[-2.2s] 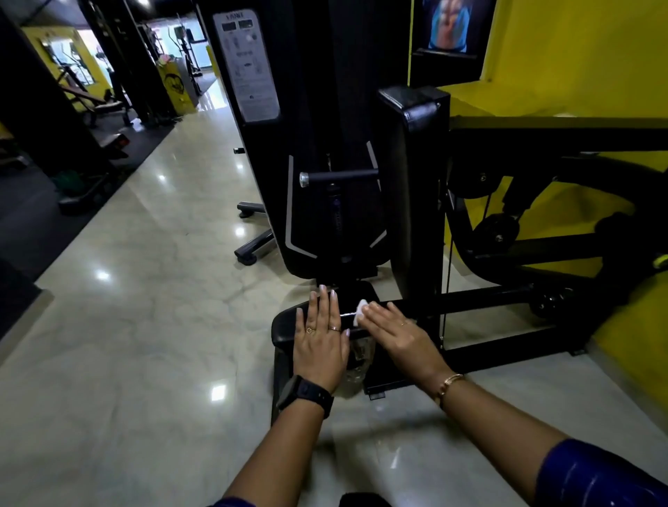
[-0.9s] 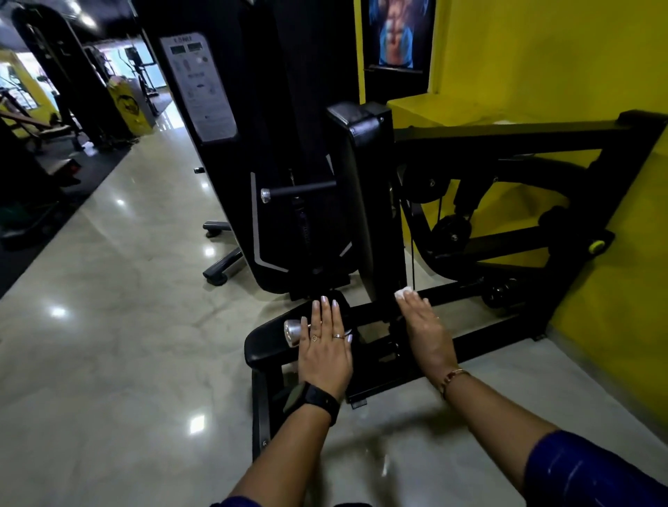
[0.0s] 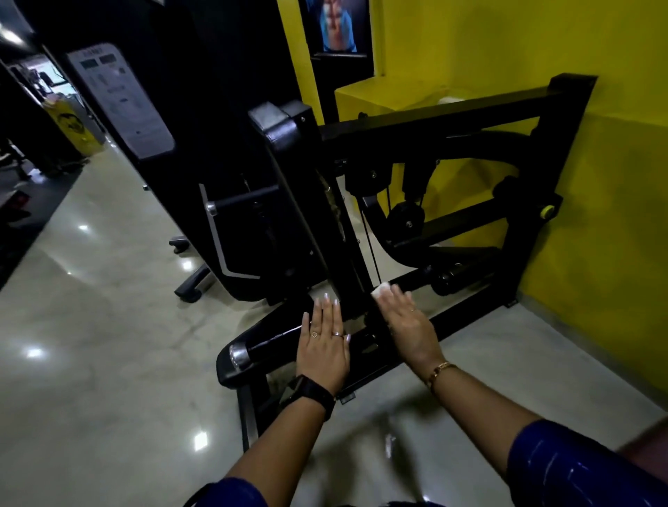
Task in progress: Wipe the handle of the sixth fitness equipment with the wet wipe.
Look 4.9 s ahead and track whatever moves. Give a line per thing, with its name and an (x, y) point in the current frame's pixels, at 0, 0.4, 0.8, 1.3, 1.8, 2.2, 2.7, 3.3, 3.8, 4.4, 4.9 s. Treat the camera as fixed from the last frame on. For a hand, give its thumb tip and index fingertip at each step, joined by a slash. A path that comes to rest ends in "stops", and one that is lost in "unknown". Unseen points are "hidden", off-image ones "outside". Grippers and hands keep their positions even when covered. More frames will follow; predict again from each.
white wet wipe: (381, 291) (371, 297) (415, 271) (391, 277) (402, 282) (381, 292) (388, 285) (410, 270) (418, 266) (390, 288) (373, 286)
left hand: (344, 333)/(328, 300) (362, 326)/(350, 292) (369, 321)/(355, 290) (370, 324)/(356, 292) (365, 328)/(356, 295) (366, 328)/(357, 297) (364, 333)/(358, 305) (370, 322)/(369, 283) (367, 318)/(369, 287) (369, 317)/(370, 287) (354, 317)/(346, 285)
right hand: (408, 331)/(381, 293) (393, 327)/(371, 303) (412, 311)/(412, 270) (418, 329)/(393, 286) (427, 329)/(399, 288) (402, 332)/(381, 295) (410, 330)/(386, 287) (415, 295)/(408, 257) (414, 286)/(419, 256) (405, 336)/(381, 290) (399, 330)/(373, 290)

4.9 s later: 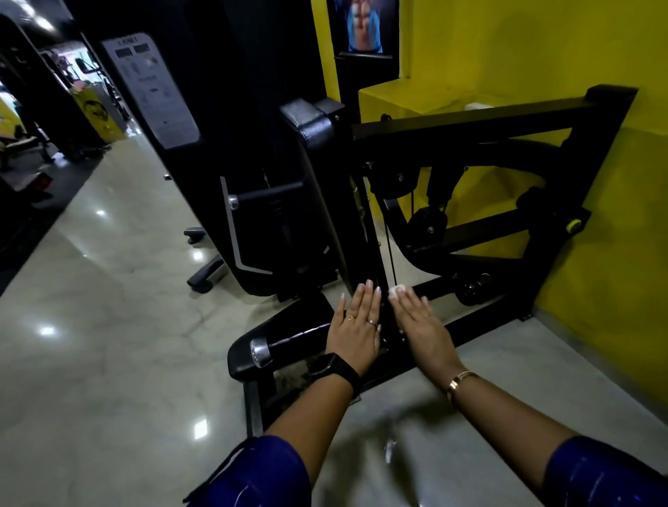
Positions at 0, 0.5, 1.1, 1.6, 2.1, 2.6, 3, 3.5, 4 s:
white wet wipe: (397, 291) (385, 292) (393, 296) (373, 303) (360, 305) (337, 306) (320, 305) (268, 343) (259, 335)
left hand: (377, 321)/(370, 288) (353, 331)/(346, 292) (340, 337)/(330, 292) (320, 339)/(316, 302) (311, 340)/(297, 305) (300, 349)/(274, 307) (293, 351)/(256, 317) (235, 344)/(249, 330) (213, 351)/(249, 338)
right hand: (421, 338)/(397, 295) (413, 330)/(386, 292) (414, 341)/(392, 297) (401, 348)/(371, 306) (387, 349)/(358, 313) (363, 350)/(336, 307) (329, 336)/(321, 301) (288, 380)/(260, 347) (268, 369)/(248, 346)

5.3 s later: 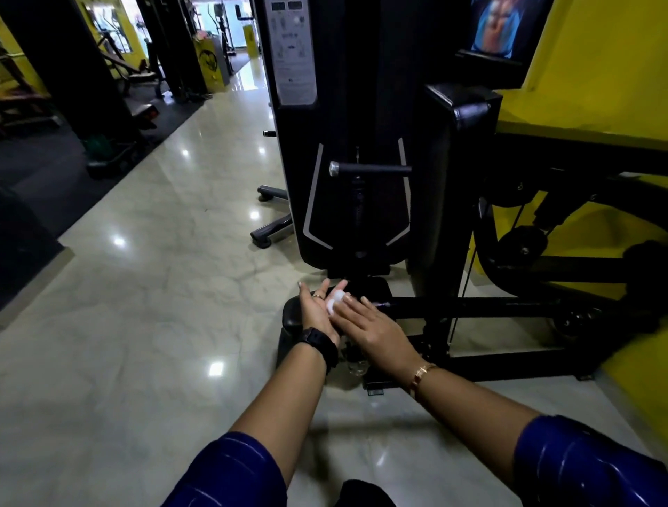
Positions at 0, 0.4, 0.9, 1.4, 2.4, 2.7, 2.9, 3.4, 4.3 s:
white wet wipe: (335, 300) (362, 302) (362, 298) (360, 298) (341, 292) (338, 286) (342, 288) (336, 289) (384, 293)
left hand: (304, 281)/(331, 280) (353, 301)/(352, 279) (356, 310)/(352, 278) (352, 296)/(358, 271) (322, 269)/(353, 283) (336, 264)/(362, 291) (338, 266)/(362, 290) (356, 266)/(374, 292) (377, 294)/(409, 298)
right hand: (354, 330)/(335, 313) (389, 336)/(364, 312) (389, 329)/(368, 298) (383, 323)/(366, 299) (351, 299)/(346, 301) (339, 303)/(340, 293) (339, 308)/(343, 294) (341, 295)/(342, 293) (374, 307)/(389, 293)

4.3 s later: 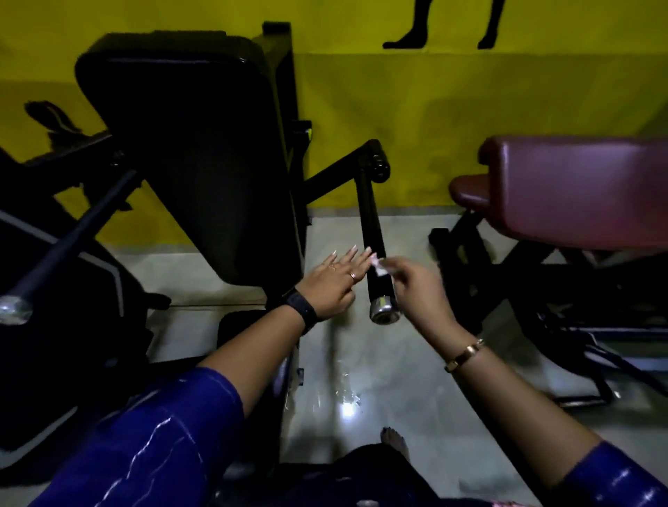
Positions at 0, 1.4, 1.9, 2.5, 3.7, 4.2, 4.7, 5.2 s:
white wet wipe: (379, 267) (362, 273) (361, 265) (359, 269) (367, 275) (357, 267) (358, 262) (365, 234)
left hand: (346, 287)/(374, 251) (360, 267)/(381, 244) (360, 266)/(380, 234) (360, 265)/(385, 235) (358, 261)/(383, 230) (355, 261)/(382, 230) (349, 248)/(369, 217) (357, 233)/(373, 202)
right hand: (396, 279)/(379, 262) (376, 298)/(362, 293) (360, 286)/(362, 282) (361, 278)/(366, 277) (359, 290)/(364, 296) (364, 276)/(365, 267) (374, 263)/(361, 260) (385, 244)/(368, 231)

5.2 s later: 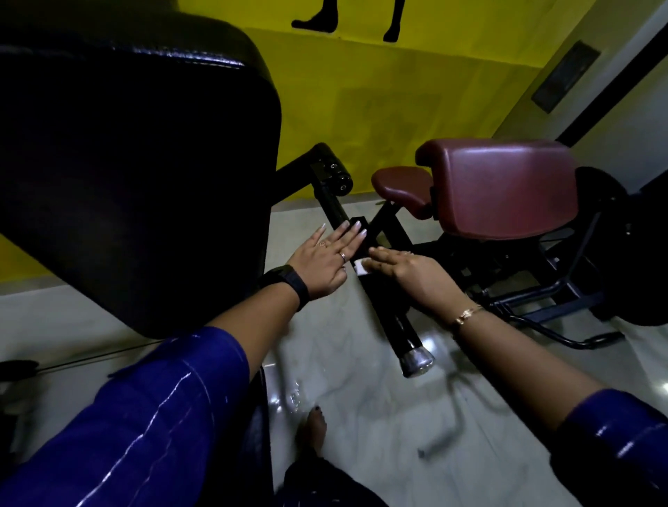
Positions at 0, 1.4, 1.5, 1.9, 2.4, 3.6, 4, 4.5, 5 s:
white wet wipe: (362, 267) (340, 241) (342, 251) (335, 241) (331, 236) (315, 201) (325, 205) (339, 212) (350, 238)
left hand: (346, 264)/(362, 227) (325, 254)/(342, 221) (322, 254)/(342, 219) (326, 232)/(338, 192) (326, 202)/(330, 186) (308, 173)/(313, 176) (316, 186)/(319, 180) (344, 205)/(345, 192) (354, 219)/(366, 199)
right hand: (389, 277)/(364, 262) (358, 241)/(333, 234) (365, 252)/(339, 251) (353, 238)/(331, 239) (354, 236)/(333, 238) (341, 199)/(313, 197) (339, 205)/(313, 199) (353, 228)/(331, 212) (376, 258)/(349, 235)

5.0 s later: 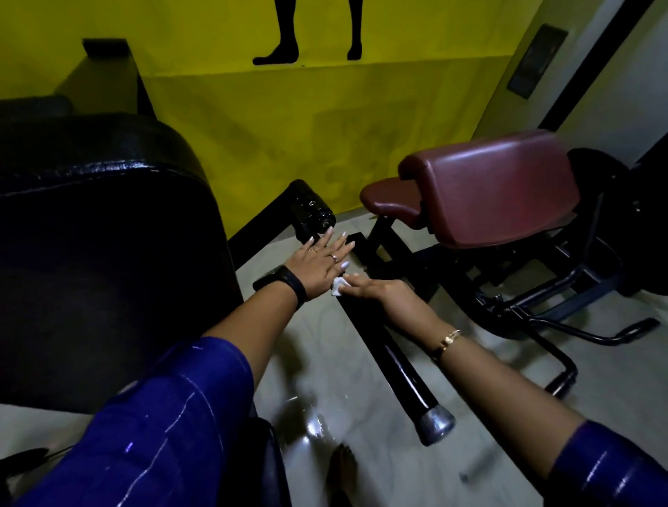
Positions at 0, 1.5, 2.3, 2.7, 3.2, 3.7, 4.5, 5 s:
white wet wipe: (339, 285) (368, 347) (362, 321) (378, 363) (403, 400) (436, 438) (439, 436) (434, 409)
left hand: (342, 260)/(351, 236) (359, 292)/(364, 280) (357, 298)/(364, 277) (366, 310)/(369, 284) (376, 349)/(397, 310) (397, 382)/(421, 343) (423, 398)/(431, 377) (419, 423)/(435, 361)
right hand: (372, 302)/(338, 282) (381, 361)/(381, 363) (365, 337)/(361, 327) (390, 371)/(381, 360) (404, 403)/(412, 389) (464, 453)/(438, 441) (372, 466)/(446, 434) (413, 442)/(424, 391)

